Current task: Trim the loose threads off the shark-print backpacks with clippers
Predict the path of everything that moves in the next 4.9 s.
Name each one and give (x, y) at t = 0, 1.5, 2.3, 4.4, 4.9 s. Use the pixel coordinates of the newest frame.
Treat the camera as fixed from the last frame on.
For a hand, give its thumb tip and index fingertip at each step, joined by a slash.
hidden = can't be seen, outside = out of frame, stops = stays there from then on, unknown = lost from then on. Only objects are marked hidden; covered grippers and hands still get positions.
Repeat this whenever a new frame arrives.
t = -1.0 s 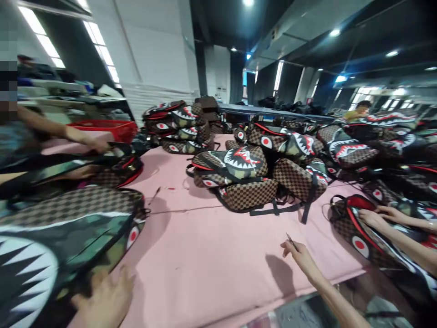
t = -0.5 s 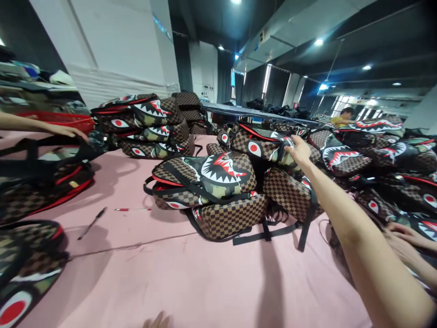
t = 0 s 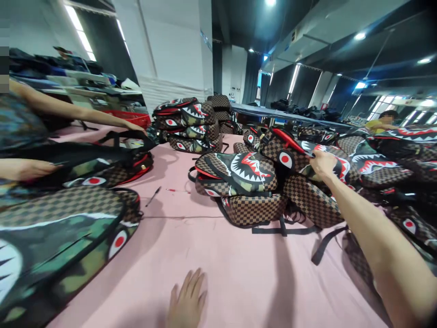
checkered shark-print backpack: (304, 159) outside outside outside outside
right hand: (309, 155)/(312, 156) outside outside unknown

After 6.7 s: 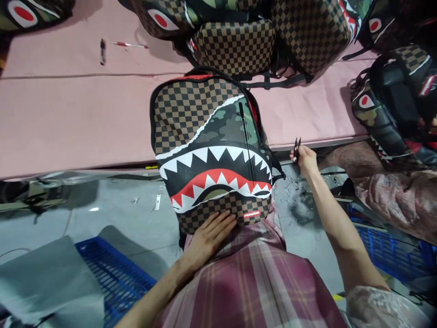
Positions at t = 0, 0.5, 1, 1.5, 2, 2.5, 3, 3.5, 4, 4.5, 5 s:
checkered shark-print backpack: (212, 155) (216, 162) (217, 167) (222, 174) (219, 176) (195, 174) (192, 177) (185, 179) (184, 182) (173, 183) (183, 181)
small black thread clippers: (296, 149) (283, 142) (273, 133) (287, 132) (273, 119) (187, 161) (192, 159) (153, 151) (154, 154) (146, 151) (181, 154)
left hand: (224, 235)/(239, 225) (149, 157)/(160, 154) (149, 152)/(165, 157) (153, 138)/(154, 152) (144, 153)/(155, 148) (151, 151)/(151, 146) (142, 156)/(148, 149) (145, 160)/(139, 154) (146, 159)/(141, 156) (140, 160)/(146, 155) (140, 157)/(140, 158)
right hand: (298, 145)/(294, 150) (268, 147)/(270, 139) (263, 140)/(264, 136) (270, 136)/(274, 135) (260, 123)/(265, 120) (184, 158)/(181, 157) (185, 159)/(187, 158) (156, 155)/(160, 148) (151, 157)/(154, 151) (143, 156)/(150, 147) (169, 157)/(179, 147)

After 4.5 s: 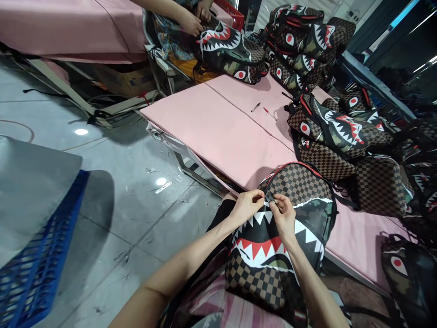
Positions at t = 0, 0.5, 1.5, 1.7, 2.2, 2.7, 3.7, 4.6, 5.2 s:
checkered shark-print backpack: (280, 239) (280, 240) (280, 238) (281, 239) (276, 238) (290, 266) outside (388, 326) (379, 320)
small black thread clippers: (272, 200) (284, 214) (283, 209) (282, 208) (276, 197) (299, 208) (399, 325) (386, 304) (386, 296)
left hand: (263, 201)/(266, 199) (263, 198)/(264, 200) (252, 198)/(246, 203) (254, 203)/(255, 203) (251, 197)/(251, 202) (284, 217)/(283, 225) (417, 314)/(402, 326) (420, 307)/(403, 313) (395, 281)/(378, 282)
right hand: (271, 203)/(274, 197) (278, 211)/(280, 205) (278, 208)/(279, 203) (276, 206)/(277, 201) (272, 197)/(270, 187) (295, 198)/(297, 204) outside/(400, 319) (397, 319)/(387, 305) (397, 312)/(384, 301)

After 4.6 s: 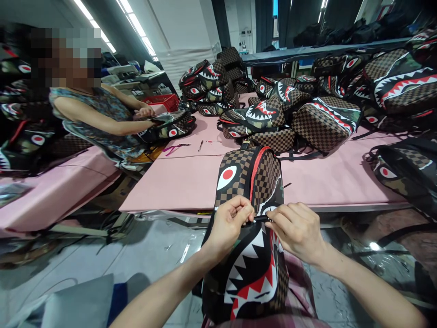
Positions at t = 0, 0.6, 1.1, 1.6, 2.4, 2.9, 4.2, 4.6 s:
checkered shark-print backpack: (246, 232) (244, 232) (224, 234) (220, 229) (220, 222) (223, 226) (231, 228) (233, 226)
small black thread clippers: (262, 219) (265, 213) (279, 214) (286, 196) hidden hidden hidden hidden
left hand: (255, 206)/(250, 217) (234, 202)/(239, 209) (194, 190)/(195, 189) (194, 167)/(200, 172) (177, 277)/(191, 277) (226, 205)/(226, 210) (201, 202)/(200, 196) (202, 201)/(200, 194)
right hand: (268, 223)/(270, 218) (271, 218)/(270, 216) (276, 216)/(275, 210) (278, 196)/(278, 199) (256, 240)/(255, 240) (259, 239)/(256, 239) (251, 200)/(250, 199) (251, 200)/(251, 199)

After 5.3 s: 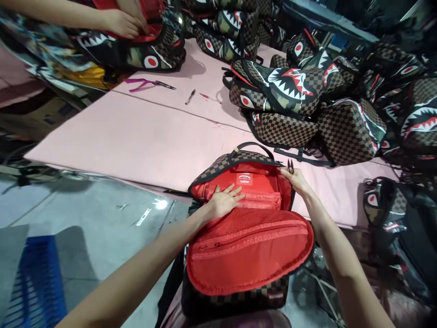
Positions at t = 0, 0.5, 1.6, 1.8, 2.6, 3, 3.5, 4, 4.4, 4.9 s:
checkered shark-print backpack: (246, 230) (248, 230) (249, 230) (249, 230) (248, 231) (245, 232) (242, 235) (260, 242) (221, 250) (192, 251)
small black thread clippers: (290, 166) hidden (285, 188) (285, 187) (289, 187) (291, 186) hidden hidden hidden hidden

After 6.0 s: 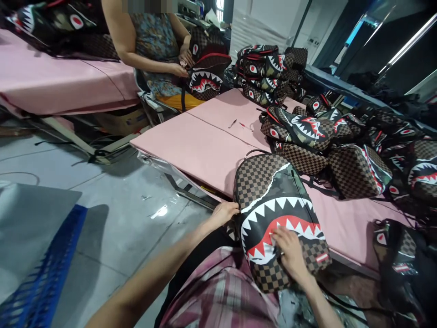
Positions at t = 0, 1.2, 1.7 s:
checkered shark-print backpack: (279, 220) (302, 211) (314, 199)
left hand: (237, 209)/(237, 213) (315, 170)/(306, 171) unknown
right hand: (287, 241)/(276, 232) (335, 221)/(320, 212) (318, 267)/(316, 255)

